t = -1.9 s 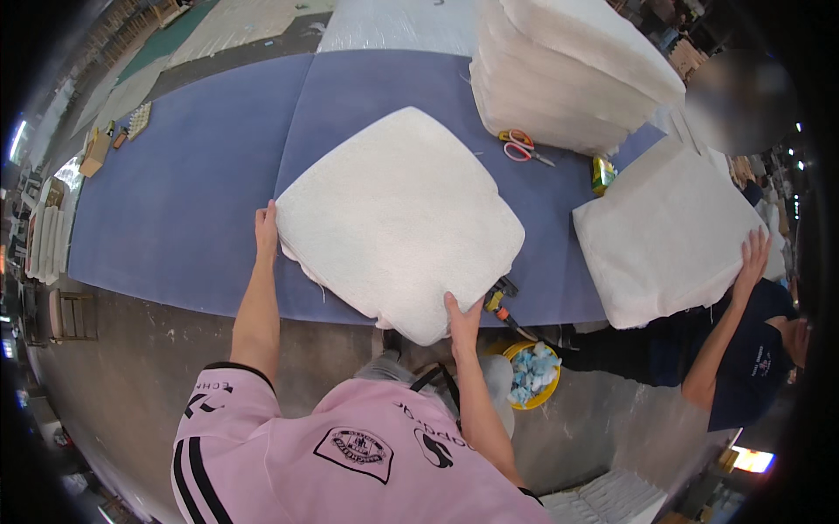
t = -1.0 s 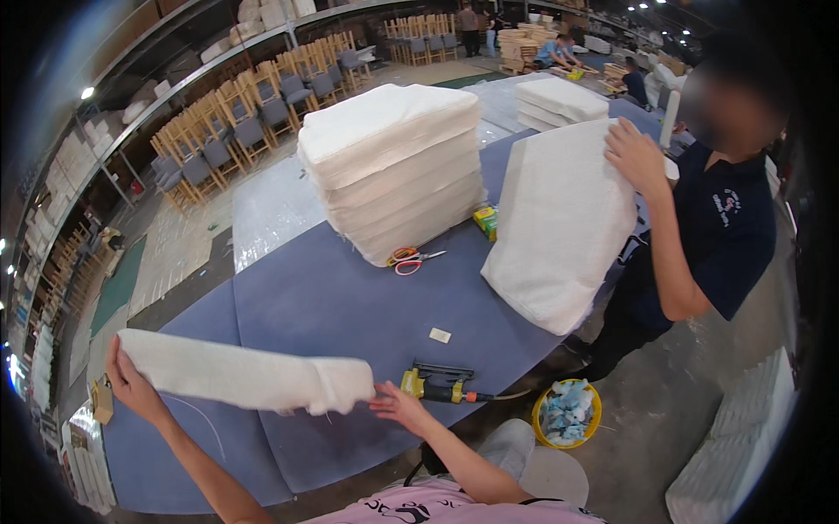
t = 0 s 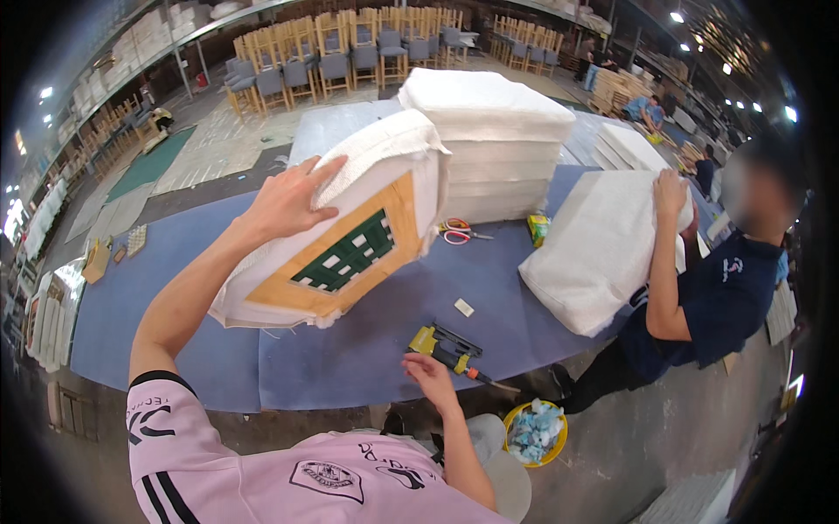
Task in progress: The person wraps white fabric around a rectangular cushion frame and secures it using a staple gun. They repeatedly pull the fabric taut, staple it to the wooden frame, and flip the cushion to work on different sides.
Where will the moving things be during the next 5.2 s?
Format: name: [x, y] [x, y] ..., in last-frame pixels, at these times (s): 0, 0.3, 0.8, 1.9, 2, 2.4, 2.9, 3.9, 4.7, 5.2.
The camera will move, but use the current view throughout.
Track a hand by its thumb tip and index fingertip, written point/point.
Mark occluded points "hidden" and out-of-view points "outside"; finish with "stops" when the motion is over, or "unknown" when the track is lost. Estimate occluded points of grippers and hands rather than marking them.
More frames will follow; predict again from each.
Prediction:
white fabric-covered seat cushion with wooden frame: [338, 236] [328, 270] [356, 273] [362, 276] [358, 276] [350, 275] [353, 260] [361, 260] [351, 257] [366, 258]
yellow and black pneumatic staple gun: [446, 350] [446, 350] [446, 350] [446, 350] [446, 350] [446, 350] [446, 350] [430, 332] [425, 258] [456, 258]
left hand: [328, 217]/[340, 159] [341, 241]/[367, 197] [434, 228]/[451, 184] [436, 233]/[475, 206] [434, 236]/[473, 202] [432, 236]/[453, 214] [447, 181]/[448, 172] [438, 210]/[452, 166] [440, 172]/[437, 160] [438, 204]/[449, 171]
right hand: [410, 363]/[405, 356] [423, 319]/[417, 313] [457, 198]/[440, 219] [514, 311]/[509, 322] [543, 358]/[538, 356] [468, 230]/[446, 250] [454, 210]/[444, 219] [428, 349]/[439, 327] [401, 280]/[423, 236] [427, 280]/[438, 265]

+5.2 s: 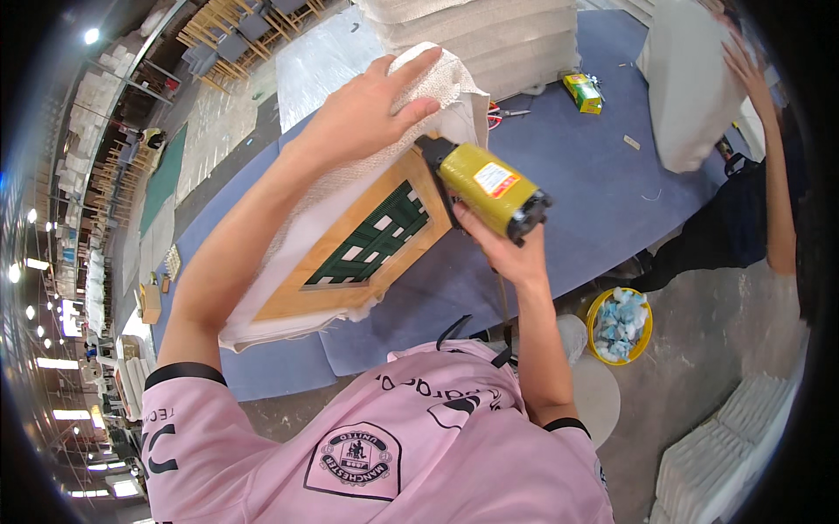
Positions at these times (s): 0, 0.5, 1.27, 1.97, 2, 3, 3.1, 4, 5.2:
white fabric-covered seat cushion with wooden frame: [359, 216] [366, 215] [359, 215] [350, 210] [349, 212] [358, 212] [357, 210] [344, 216] [329, 213]
yellow and black pneumatic staple gun: [482, 186] [480, 157] [478, 163] [436, 193] [433, 192] [453, 168] [449, 166] [442, 192] [386, 235]
left hand: [434, 104]/[435, 52] [401, 116]/[440, 53] [409, 138]/[444, 54] [402, 86]/[398, 59] [408, 92]/[402, 61] [390, 138]/[416, 67] [392, 141]/[417, 64] [381, 130]/[390, 80] [324, 110]/[337, 92]
right hand: [454, 216]/[465, 186] [454, 182]/[459, 156] [451, 193]/[459, 166] [426, 219]/[428, 147] [426, 218]/[428, 147] [432, 197]/[435, 169] [429, 195]/[437, 166] [420, 217]/[425, 193] [382, 262]/[380, 193]

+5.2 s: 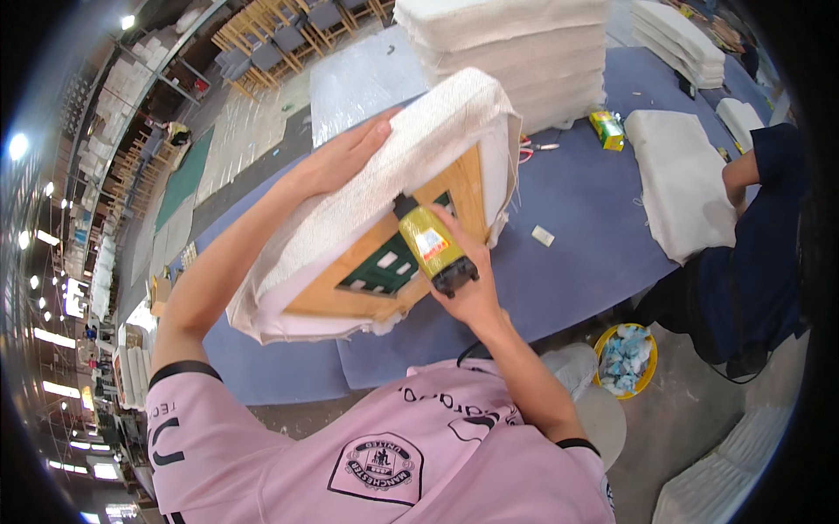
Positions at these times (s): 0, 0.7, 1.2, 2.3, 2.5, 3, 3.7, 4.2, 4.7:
white fabric-covered seat cushion with wooden frame: [378, 220] [388, 229] [388, 226] [382, 244] [393, 215] [445, 183] [435, 157] [435, 166] [376, 207]
yellow and black pneumatic staple gun: [433, 245] [476, 212] [454, 230] [442, 324] [450, 320] [505, 314] [532, 298] [530, 292] [497, 261]
left hand: [387, 124]/[393, 109] [406, 170]/[431, 118] [393, 193]/[429, 121] [466, 184]/[506, 111] [479, 151]/[518, 88] [527, 135]/[553, 125] [504, 124]/[526, 113] [504, 123]/[527, 113] [469, 83]/[474, 58]
right hand: [424, 271]/[430, 206] [446, 236]/[458, 205] [437, 254]/[450, 202] [426, 336]/[446, 296] [438, 333]/[454, 292] [492, 326]/[511, 295] [523, 306]/[538, 298] [523, 299]/[540, 291] [476, 279]/[484, 256]

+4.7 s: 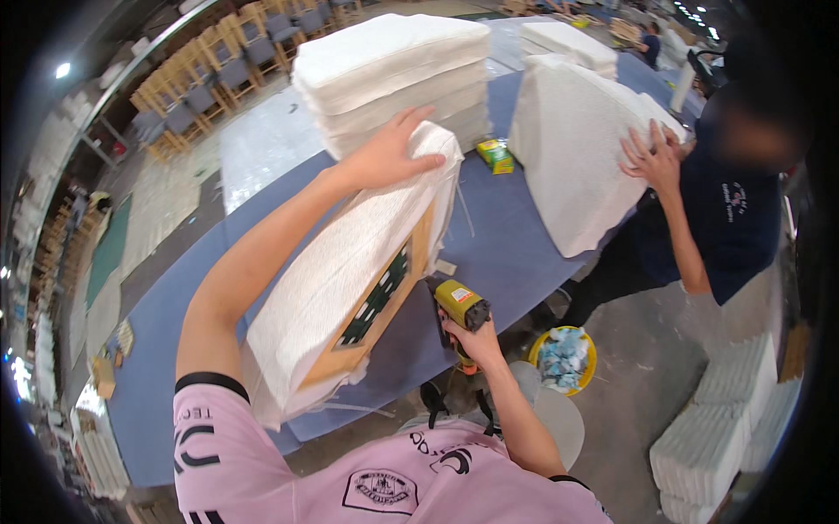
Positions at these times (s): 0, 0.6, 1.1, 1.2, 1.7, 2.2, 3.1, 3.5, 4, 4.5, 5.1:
white fabric-covered seat cushion with wooden frame: [354, 275] [334, 272] [342, 282] [343, 283] [355, 282] [339, 277] [348, 290] [350, 287] [339, 281] [341, 293] [354, 298]
yellow and black pneumatic staple gun: [458, 304] [375, 298] [409, 271] [426, 256] [406, 262] [391, 308] [411, 266] [392, 284] [387, 331] [367, 345] [392, 304]
left hand: [432, 156]/[430, 129] [344, 178]/[336, 162] [353, 222]/[355, 176] [354, 228]/[359, 177] [346, 241]/[361, 176] [340, 244]/[335, 180] [342, 248]/[355, 202] [332, 265]/[356, 204] [321, 236]/[310, 195] [333, 252]/[328, 213] [325, 282]/[347, 227]
right hand: [444, 323]/[444, 302] [371, 321]/[369, 265] [394, 293]/[394, 267] [405, 285]/[404, 262] [391, 289]/[395, 246] [387, 334]/[383, 279] [388, 306]/[393, 263] [381, 310]/[386, 261] [383, 354]/[375, 301] [363, 360]/[353, 310] [381, 324]/[377, 298]

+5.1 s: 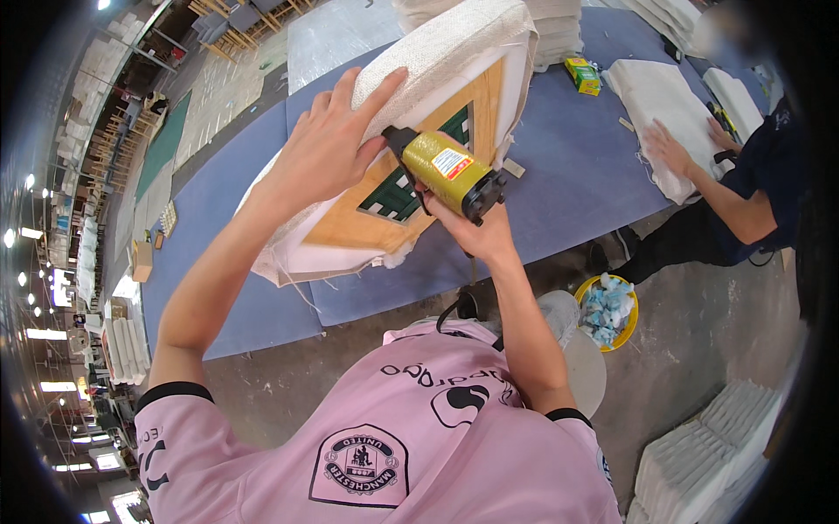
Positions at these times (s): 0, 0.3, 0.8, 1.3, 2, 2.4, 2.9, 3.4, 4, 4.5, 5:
white fabric-covered seat cushion with wooden frame: [400, 157] [399, 149] [383, 145] [378, 151] [386, 153] [381, 148] [369, 157] [373, 153] [369, 152] [357, 157] [370, 146]
yellow and black pneumatic staple gun: [443, 172] [429, 184] [390, 227] [400, 217] [399, 210] [377, 250] [368, 244] [379, 219] [380, 230] [371, 235] [360, 242]
left hand: [371, 137]/[402, 77] [362, 149]/[401, 76] [330, 106]/[341, 83] [357, 140]/[364, 91] [337, 169]/[369, 94] [299, 117]/[318, 109] [326, 155]/[322, 112] [319, 182]/[332, 112] [299, 156]/[298, 99] [309, 176]/[304, 132] [304, 207]/[311, 136]
right hand: [427, 192]/[427, 162] [416, 217]/[420, 156] [385, 251]/[382, 185] [392, 244]/[385, 178] [393, 239]/[388, 170] [375, 267]/[361, 205] [368, 258]/[356, 204] [366, 240]/[366, 174] [367, 248]/[363, 187] [365, 249]/[354, 193] [352, 262]/[347, 201]

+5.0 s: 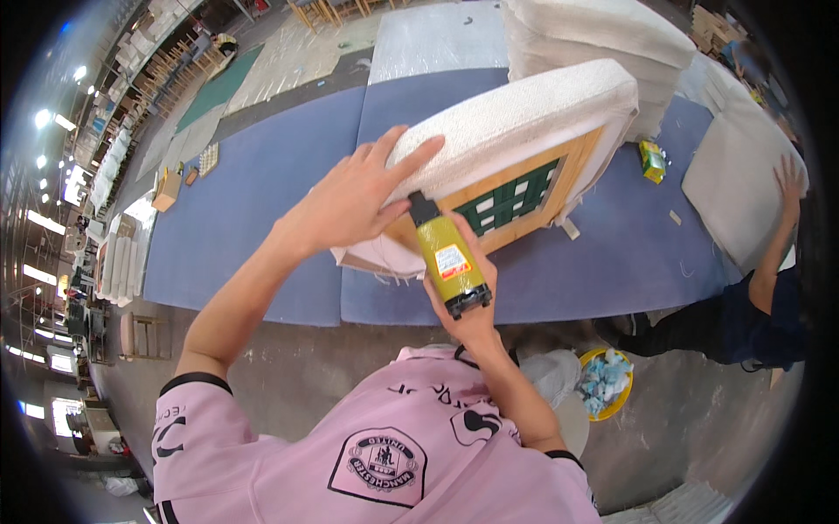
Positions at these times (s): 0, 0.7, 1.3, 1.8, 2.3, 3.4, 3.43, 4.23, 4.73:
white fabric-covered seat cushion with wooden frame: [489, 170] [477, 173] [489, 178] [497, 172] [506, 168] [573, 271] [572, 267] [421, 232] [419, 227]
yellow and black pneumatic staple gun: [447, 257] [454, 260] [448, 273] [430, 272] [489, 273] hidden hidden [561, 263] [561, 263]
left hand: [399, 202]/[439, 138] [407, 142]/[415, 128] [397, 208]/[423, 154] [377, 221]/[427, 151] [357, 220]/[359, 175] [471, 238]/[474, 249] [471, 240]/[474, 253] [342, 241]/[320, 243] [343, 233]/[325, 238]
right hand: [431, 273]/[450, 214] [437, 272]/[451, 217] [431, 284]/[451, 229] [415, 284]/[434, 227] [487, 289]/[479, 257] [618, 305]/[665, 274] [612, 304]/[662, 271] [489, 316]/[511, 301] [493, 273]/[516, 267]

